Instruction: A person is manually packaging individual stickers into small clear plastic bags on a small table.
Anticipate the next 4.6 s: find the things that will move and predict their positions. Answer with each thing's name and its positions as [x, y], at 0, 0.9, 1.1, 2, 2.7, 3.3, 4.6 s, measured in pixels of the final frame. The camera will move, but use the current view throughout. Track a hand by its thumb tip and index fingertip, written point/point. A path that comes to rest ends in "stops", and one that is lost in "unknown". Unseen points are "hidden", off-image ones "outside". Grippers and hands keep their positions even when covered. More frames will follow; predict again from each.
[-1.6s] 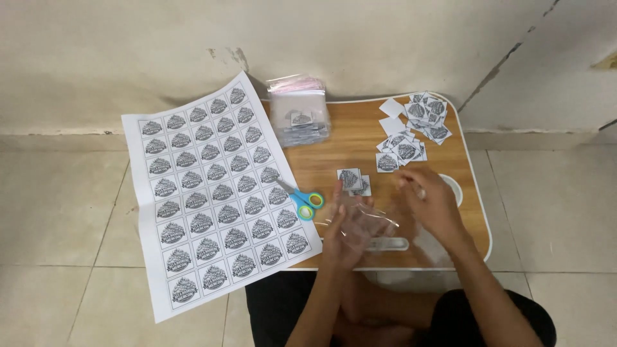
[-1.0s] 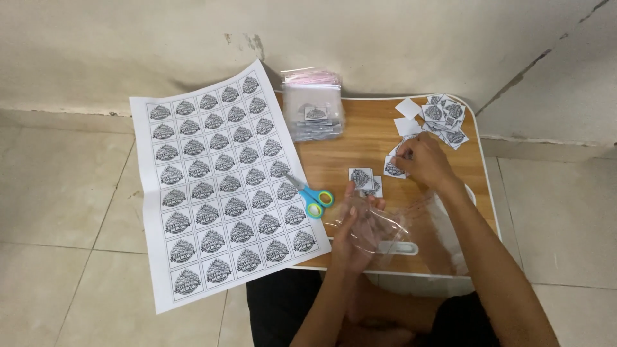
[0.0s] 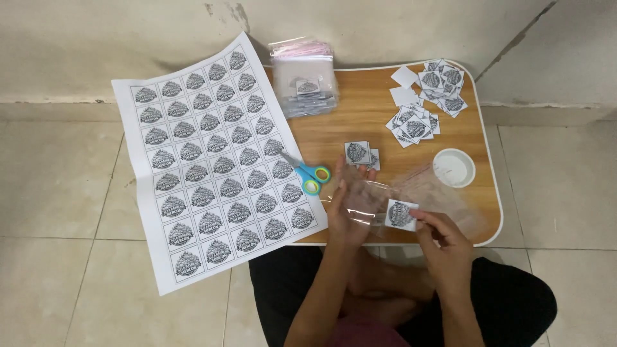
clear plastic bag: [359, 201] [372, 201] [374, 199] [416, 203] [396, 172] [436, 196] [308, 63]
square logo sticker: [401, 215] [362, 188] [364, 187] [396, 199] [370, 182] [414, 211] [314, 74]
left hand: [345, 183]/[342, 158] [361, 194]/[363, 157] [366, 196]/[368, 159] [387, 191]/[391, 190] [356, 182]/[370, 184] [400, 201]/[367, 164] [295, 66]/[294, 77]
right hand: [419, 228]/[413, 216] [386, 226]/[375, 205] [387, 221]/[376, 201] [422, 223]/[404, 211] [453, 218]/[432, 226] [423, 217]/[415, 213] [472, 189]/[476, 180]

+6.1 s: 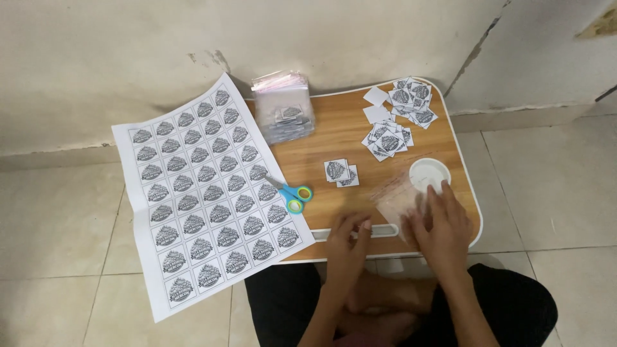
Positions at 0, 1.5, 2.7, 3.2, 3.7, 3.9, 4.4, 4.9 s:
clear plastic bag: [400, 202] [409, 213] [375, 198] [359, 212] [368, 224] [379, 235] [381, 233] [377, 244]
left hand: [369, 225]/[371, 219] [391, 225]/[382, 226] [385, 220]/[383, 222] [343, 213]/[333, 194] [347, 212]/[354, 212] [351, 217]/[355, 216] [346, 226]/[348, 222] [365, 252]/[371, 218]
right hand: [413, 215]/[430, 190] [446, 242]/[438, 223] [426, 223]/[400, 202] [422, 240]/[394, 227] [439, 235]/[411, 225] [431, 237]/[393, 223] [412, 251]/[386, 222] [411, 258]/[379, 221]

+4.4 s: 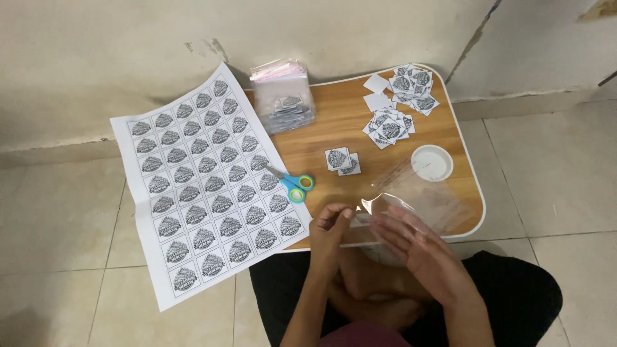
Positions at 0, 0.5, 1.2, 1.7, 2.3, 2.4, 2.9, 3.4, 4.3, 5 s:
clear plastic bag: [384, 220] [380, 230] [326, 197] [326, 197] [327, 201] [327, 201] [325, 203] [319, 200] stops
square logo sticker: [337, 159] [337, 159] [337, 159] [337, 158] [358, 168] [361, 175] [373, 200] [363, 205] [357, 213] [343, 210]
left hand: [348, 214]/[351, 210] [368, 238]/[373, 206] [300, 185]/[303, 166] [298, 183]/[304, 170] [299, 184]/[303, 172] [299, 184]/[302, 170] [298, 186]/[301, 174] [297, 186]/[299, 174] [300, 189]/[302, 169] [299, 189]/[298, 168]
right hand: [415, 236]/[388, 209] [415, 243]/[382, 207] [367, 176]/[366, 164] [334, 165]/[341, 150] [368, 168]/[369, 153] [368, 178]/[370, 160] [370, 205]/[377, 195] [362, 211]/[368, 186] [359, 215]/[361, 205] [365, 220]/[357, 205]

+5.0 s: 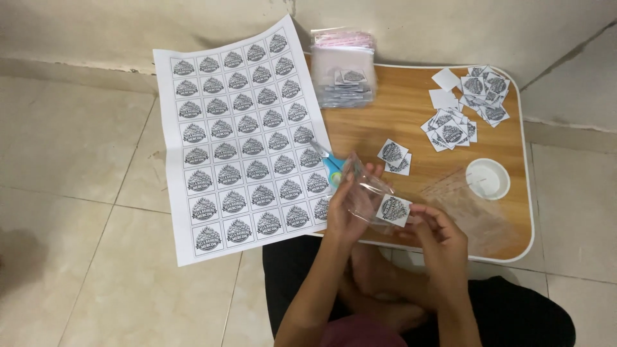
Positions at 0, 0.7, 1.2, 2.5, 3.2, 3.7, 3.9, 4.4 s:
clear plastic bag: [368, 194] [371, 194] [390, 211] [434, 234] [428, 223] [436, 196] [446, 206] [357, 66]
square logo sticker: [393, 210] [372, 206] [387, 214] [414, 233] [405, 222] [418, 223] [425, 234] [370, 72]
left hand: [352, 177]/[353, 153] [350, 179]/[355, 153] [378, 202]/[390, 166] [406, 228]/[410, 225] [411, 229]/[411, 222] [419, 226]/[414, 208] [411, 230]/[410, 210] [354, 73]/[356, 73]
right hand: [417, 227]/[411, 209] [405, 228]/[390, 212] [424, 236]/[403, 225] [486, 230]/[427, 239] [484, 240]/[439, 233] [445, 238]/[444, 231] [450, 241]/[448, 236] [481, 234]/[473, 226]

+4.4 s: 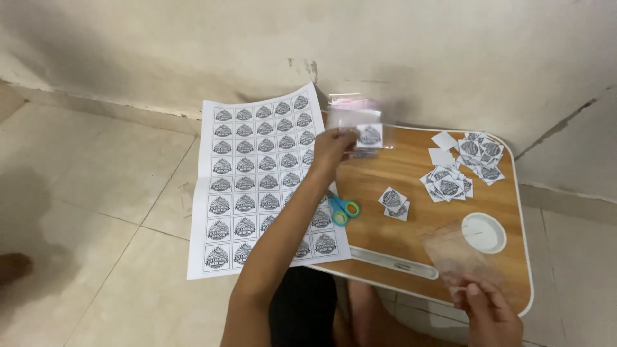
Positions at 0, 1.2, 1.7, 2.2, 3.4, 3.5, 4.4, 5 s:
square logo sticker: [369, 135] [356, 140] stops
clear plastic bag: hidden [452, 251] [460, 260] [440, 271] [459, 268] [455, 265] [440, 242] [458, 260]
left hand: [356, 134]/[359, 135] [371, 228]/[377, 225] [396, 273]/[407, 270] [416, 257]/[421, 261] [455, 298]/[459, 287] [451, 297]/[455, 283] [432, 277]/[439, 258] [455, 310]/[460, 283]
right hand: [475, 289]/[467, 281] [456, 277]/[484, 262] [476, 275]/[482, 272] [458, 288]/[463, 277] [464, 297]/[473, 309] [459, 301]/[463, 299] [456, 299]/[441, 268] [491, 313]/[451, 260]

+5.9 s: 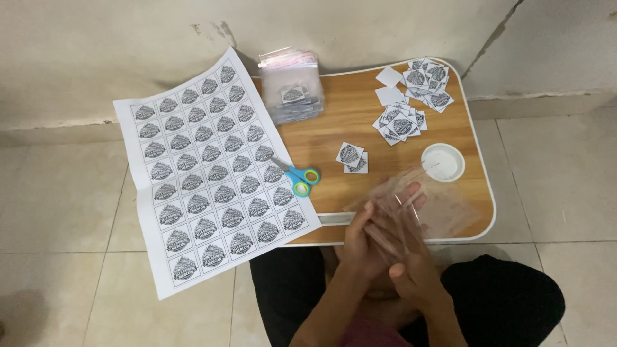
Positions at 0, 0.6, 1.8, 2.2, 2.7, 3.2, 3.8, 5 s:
clear plastic bag: [391, 219] [331, 211] [331, 202] [332, 205] [346, 213] [360, 219] [340, 212] [355, 216]
square logo sticker: [350, 154] [350, 154] [386, 187] [375, 228] [367, 220] [366, 216] [378, 227] [392, 225]
left hand: [371, 204]/[388, 176] [295, 198]/[303, 174] [297, 192]/[304, 172] [319, 203]/[315, 167] [346, 214]/[340, 168] [337, 208]/[336, 170] [319, 203]/[325, 170] [344, 207]/[342, 176]
right hand: [392, 265]/[364, 228] [368, 169]/[354, 158] [393, 182]/[392, 175] [397, 231]/[382, 222] [387, 235]/[380, 216] [379, 240]/[385, 211] [393, 239]/[391, 229] [372, 209]/[374, 190]

